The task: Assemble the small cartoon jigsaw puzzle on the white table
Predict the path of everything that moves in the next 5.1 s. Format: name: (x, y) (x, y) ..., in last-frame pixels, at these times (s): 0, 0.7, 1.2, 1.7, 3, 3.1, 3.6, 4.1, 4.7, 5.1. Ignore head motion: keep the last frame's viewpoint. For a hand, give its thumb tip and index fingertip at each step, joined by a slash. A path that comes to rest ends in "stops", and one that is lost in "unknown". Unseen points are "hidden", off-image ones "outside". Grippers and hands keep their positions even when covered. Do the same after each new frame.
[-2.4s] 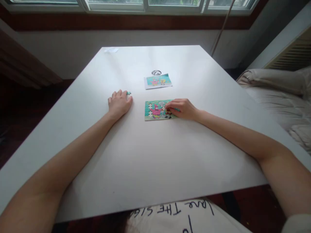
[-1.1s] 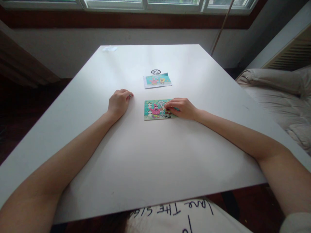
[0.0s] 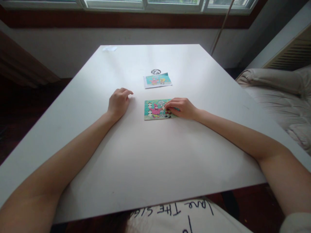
left hand: (126, 97)/(133, 95) (126, 97)/(134, 95) (127, 98)/(134, 94) (129, 97)/(134, 92) (132, 97)/(135, 97) stops

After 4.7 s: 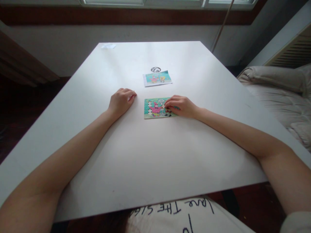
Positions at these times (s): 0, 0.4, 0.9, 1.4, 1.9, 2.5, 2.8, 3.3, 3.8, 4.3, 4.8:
small teal jigsaw piece: hidden hidden hidden hidden hidden (135, 89) (151, 99) hidden hidden hidden hidden
left hand: (133, 96)/(136, 96) (133, 97)/(136, 96) (134, 96)/(137, 96) (132, 96)/(136, 95) (133, 96)/(136, 95) (134, 92)/(138, 91) (144, 102)/(152, 103) (154, 112)/(160, 112) (154, 111)/(159, 111) (155, 111)/(158, 110) (156, 111)/(158, 108)
right hand: (169, 107)/(165, 110) (169, 107)/(165, 110) (169, 107)/(165, 110) (169, 107)/(165, 110) (170, 108)/(164, 111) (170, 108)/(164, 109) (170, 110)/(163, 110) (170, 113)/(158, 112) stops

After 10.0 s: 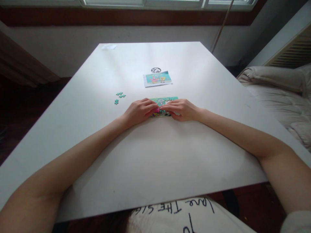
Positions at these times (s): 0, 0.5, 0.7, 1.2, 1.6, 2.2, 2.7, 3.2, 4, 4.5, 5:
right hand: (171, 112)/(161, 110) (171, 111)/(162, 110) (171, 111)/(162, 110) (171, 111)/(162, 110) (170, 111)/(162, 109) (168, 111)/(166, 111) stops

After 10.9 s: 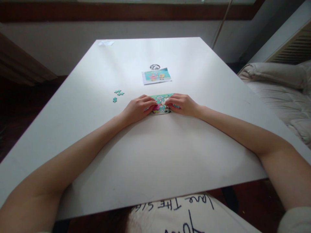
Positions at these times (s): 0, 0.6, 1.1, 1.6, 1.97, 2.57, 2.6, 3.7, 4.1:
small teal jigsaw piece: (165, 104) (166, 103) (172, 95) (174, 93) stops
right hand: (168, 105)/(166, 107) (168, 105)/(166, 107) (173, 93)/(171, 94) (175, 91)/(174, 90) (174, 91)/(174, 90) (173, 94)/(175, 91) (174, 94)/(175, 91) (175, 96)/(173, 91) (174, 97)/(172, 92)

